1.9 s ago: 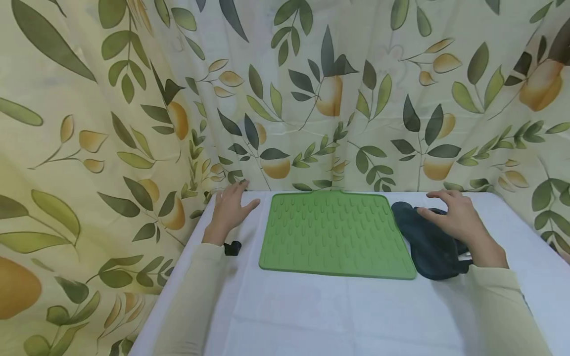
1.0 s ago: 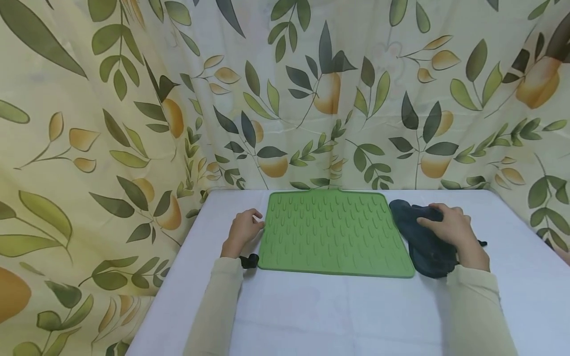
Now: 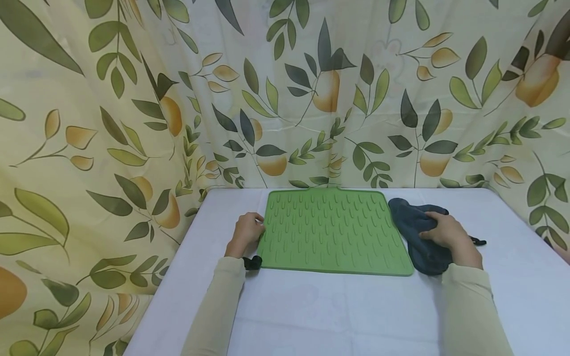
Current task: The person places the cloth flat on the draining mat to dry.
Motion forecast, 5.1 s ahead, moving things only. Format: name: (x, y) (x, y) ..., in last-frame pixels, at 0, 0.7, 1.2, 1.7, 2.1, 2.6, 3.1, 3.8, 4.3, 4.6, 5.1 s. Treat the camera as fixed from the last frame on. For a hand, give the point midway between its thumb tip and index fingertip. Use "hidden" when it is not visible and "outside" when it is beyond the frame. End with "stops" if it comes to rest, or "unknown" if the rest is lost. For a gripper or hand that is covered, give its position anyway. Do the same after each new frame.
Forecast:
dark gray cloth with yellow underside: (424, 234) (426, 232) (424, 220) (423, 210) (419, 204) (406, 199) (390, 199) (366, 204) (346, 211) (340, 219) (338, 227)
right hand: (434, 224) (442, 217) (447, 203) (450, 195) (445, 189) (430, 182) (416, 181) (388, 187) (367, 195) (359, 201) (350, 211)

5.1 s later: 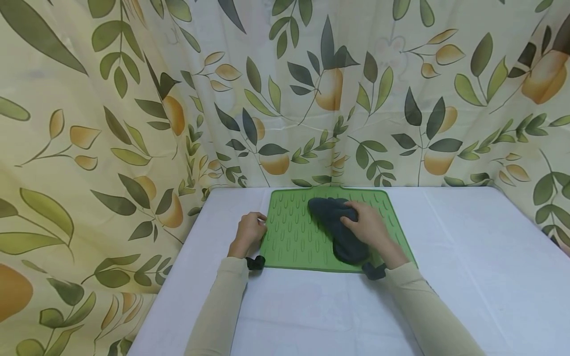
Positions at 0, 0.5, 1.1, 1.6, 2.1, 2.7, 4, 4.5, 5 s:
dark gray cloth with yellow underside: (341, 226) (339, 229) (340, 229) (340, 228) (341, 229) (339, 215) (328, 234) stops
left hand: (275, 223) (276, 222) (331, 241) (350, 256) (348, 254) (309, 226) (296, 246) (299, 238) (298, 239)
right hand: (353, 210) (351, 211) (383, 216) (381, 226) (383, 225) (400, 222) (382, 228) (363, 231) (365, 240)

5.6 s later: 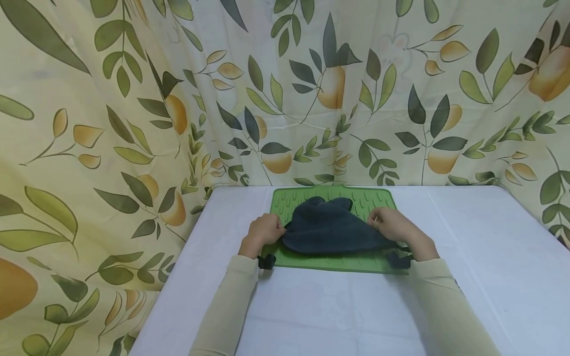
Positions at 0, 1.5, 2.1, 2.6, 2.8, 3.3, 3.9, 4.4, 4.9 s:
right hand: (376, 225) (361, 244) (381, 230) (396, 224) (395, 228) (390, 233) stops

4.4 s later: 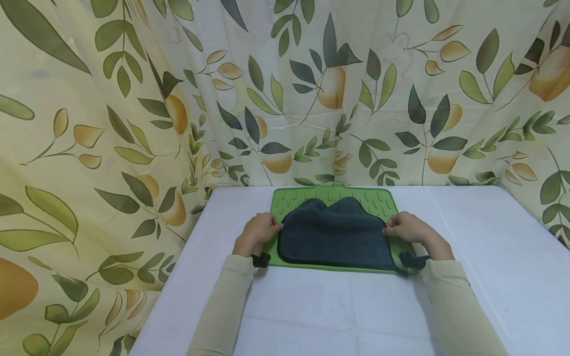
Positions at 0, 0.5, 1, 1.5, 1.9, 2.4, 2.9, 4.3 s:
left hand: (288, 230) (291, 233) (291, 226) (300, 209) (305, 213) (307, 217) (303, 209) (306, 200)
right hand: (395, 233) (394, 234) (394, 222) (379, 213) (373, 215) (372, 215) (378, 210) (383, 204)

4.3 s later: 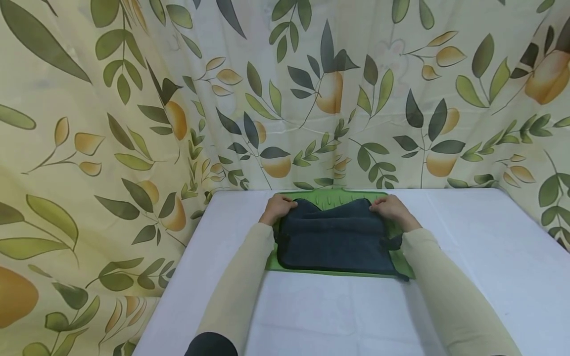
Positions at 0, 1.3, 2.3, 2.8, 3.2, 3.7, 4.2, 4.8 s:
left hand: (305, 204) (298, 191) (300, 192) (298, 198) (297, 204) (295, 217) (297, 230) (297, 237)
right hand: (382, 207) (388, 196) (382, 194) (380, 201) (382, 209) (386, 218) (387, 229) (391, 236)

